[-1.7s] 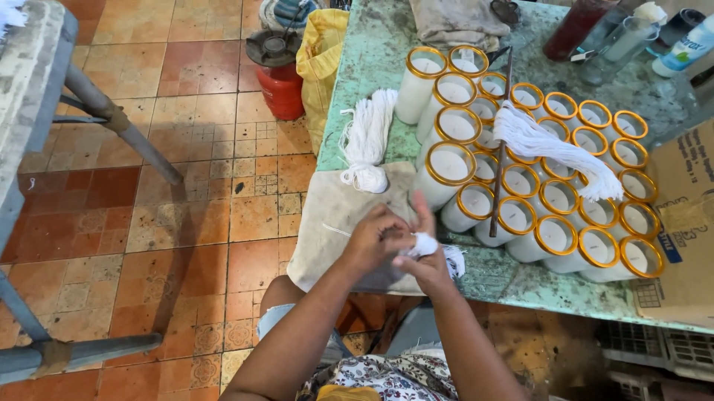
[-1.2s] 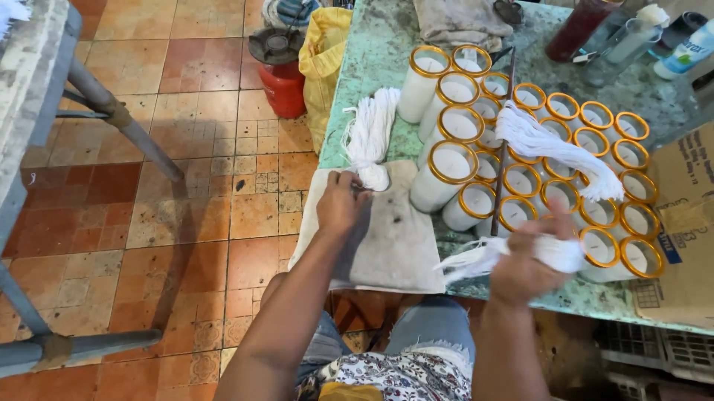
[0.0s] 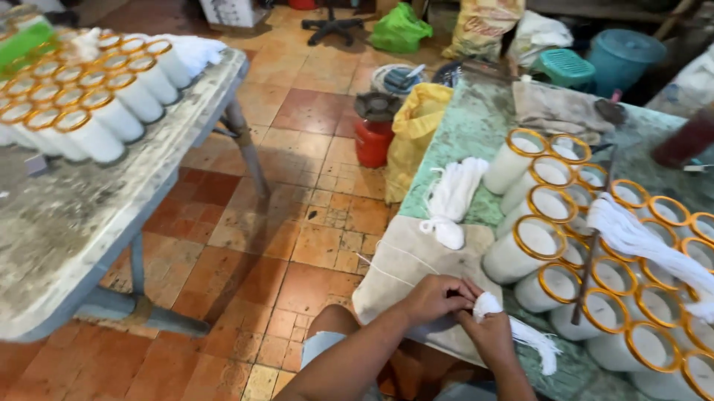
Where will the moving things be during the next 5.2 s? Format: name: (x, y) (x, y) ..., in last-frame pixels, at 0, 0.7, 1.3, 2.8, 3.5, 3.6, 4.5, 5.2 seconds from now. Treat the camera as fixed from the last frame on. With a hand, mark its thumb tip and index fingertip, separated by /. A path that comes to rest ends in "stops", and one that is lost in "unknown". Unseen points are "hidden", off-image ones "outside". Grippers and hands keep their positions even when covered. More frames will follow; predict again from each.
bundle of white wick strings: (508, 323) (511, 324) (509, 324) (523, 323) (540, 324) (540, 323) (518, 321) (497, 304)
single white wick string: (396, 278) (403, 259) (403, 263) (474, 303) (444, 285) (446, 285) (449, 279) (402, 272)
left hand: (471, 305)/(474, 301) (472, 308)/(477, 301) (471, 308)/(475, 301) (469, 307)/(473, 301) (390, 249)/(391, 248) (391, 249)/(391, 245) (406, 245)/(402, 246) (475, 291)/(484, 276)
right hand: (458, 311)/(465, 280) (463, 312)/(466, 298) (461, 314)/(465, 290) (489, 297)/(489, 303) (528, 295)/(523, 302) (528, 295)/(522, 301) (527, 299)/(520, 314) (470, 292)/(475, 294)

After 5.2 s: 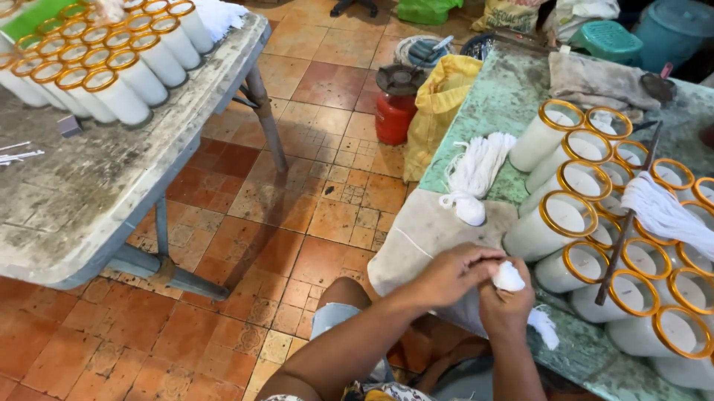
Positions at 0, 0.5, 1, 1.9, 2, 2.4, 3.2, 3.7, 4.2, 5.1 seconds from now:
bundle of white wick strings: (515, 284) (532, 295) (502, 292) (518, 300) (520, 296) (493, 303) (519, 291) (520, 293) (517, 299) (515, 301)
single white wick string: (418, 247) (417, 253) (483, 265) (488, 272) (489, 273) hidden hidden hidden hidden hidden
single white wick string: hidden hidden hidden hidden hidden hidden hidden hidden (348, 190) (410, 247)
left hand: (493, 268)/(503, 255) (487, 271)/(487, 268) (483, 264)/(483, 258) (485, 278)/(486, 273) (485, 276)/(487, 269) (490, 276)/(489, 271) (463, 198)/(461, 200) (468, 207)/(469, 203) (300, 155)/(295, 158) (480, 285)/(463, 283)
right hand: (488, 272)/(492, 274) (505, 271)/(502, 269) (485, 274)/(486, 274) (492, 277)/(495, 275) (505, 275)/(499, 281) (568, 284)/(555, 277) (480, 254)/(495, 235) (480, 254)/(489, 239) (480, 262)/(487, 245) (472, 290)/(469, 285)

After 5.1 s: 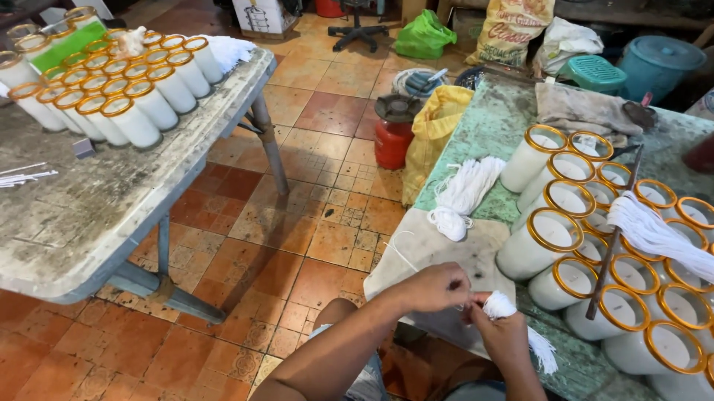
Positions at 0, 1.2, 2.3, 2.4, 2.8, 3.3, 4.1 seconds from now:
bundle of white wick strings: (513, 317) (517, 324) (529, 332) (525, 330) (509, 311) (505, 320) (511, 313)
single white wick string: (408, 263) (462, 279) (456, 273) (452, 273) (400, 275) (397, 278) (414, 285)
left hand: (478, 298)/(461, 298) (398, 250)/(399, 249) (384, 244)/(379, 243) (377, 246)/(375, 248) (481, 281)/(491, 277) (474, 297)/(475, 295) (474, 294)/(475, 288)
right hand: (470, 306)/(468, 301) (551, 311)/(546, 308) (534, 304)/(534, 304) (526, 304)/(526, 301) (476, 292)/(483, 296) (480, 297)/(474, 303) (489, 289)/(485, 289)

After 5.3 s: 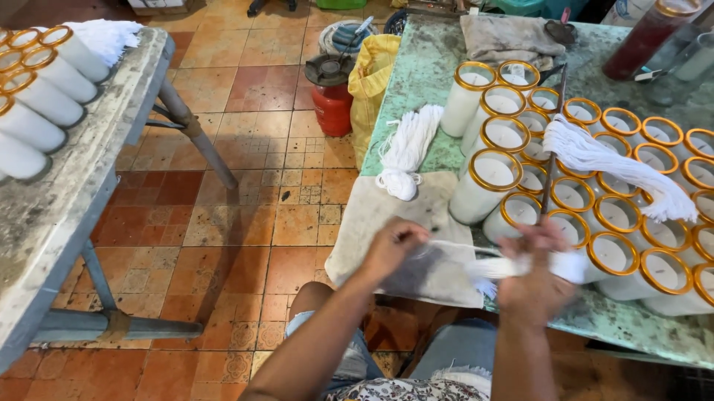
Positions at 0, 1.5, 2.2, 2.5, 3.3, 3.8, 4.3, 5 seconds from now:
bundle of white wick strings: (530, 267) (477, 262) (468, 267) (465, 267) (468, 260) (481, 262) (484, 261) (471, 268)
single white wick string: hidden (378, 227) (428, 236) (421, 234) (408, 214) (368, 233) (364, 239) (385, 238)
left hand: (425, 238)/(425, 234) (447, 245)/(450, 246) (350, 209)/(354, 203) (370, 227)/(371, 225) (337, 191)/(334, 194) (450, 234)/(457, 226) (449, 245)/(445, 245) (465, 252)/(466, 247)
right hand: (545, 234)/(551, 222) (423, 257)/(437, 227) (507, 235)/(501, 238) (508, 236)/(501, 237) (478, 239)/(476, 235) (441, 243)/(448, 244) (452, 244)/(452, 244) (458, 244)/(448, 238)

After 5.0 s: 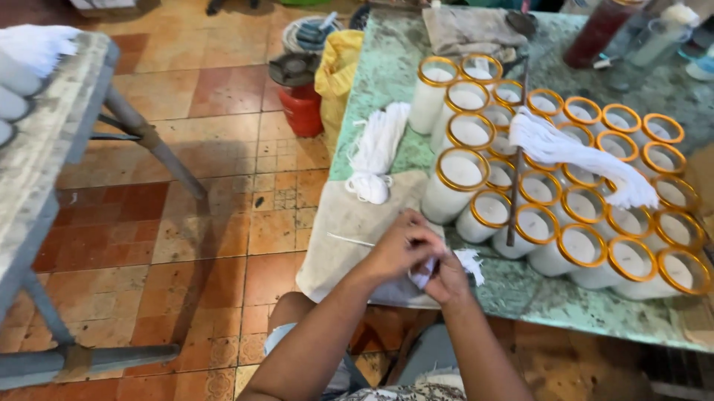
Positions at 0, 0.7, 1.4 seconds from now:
bundle of white wick strings: (446, 265) (447, 248) (435, 249)
single white wick string: (357, 242) (356, 242) (419, 236)
left hand: (439, 251)/(439, 245) (420, 238)/(418, 236) (414, 238)/(414, 230)

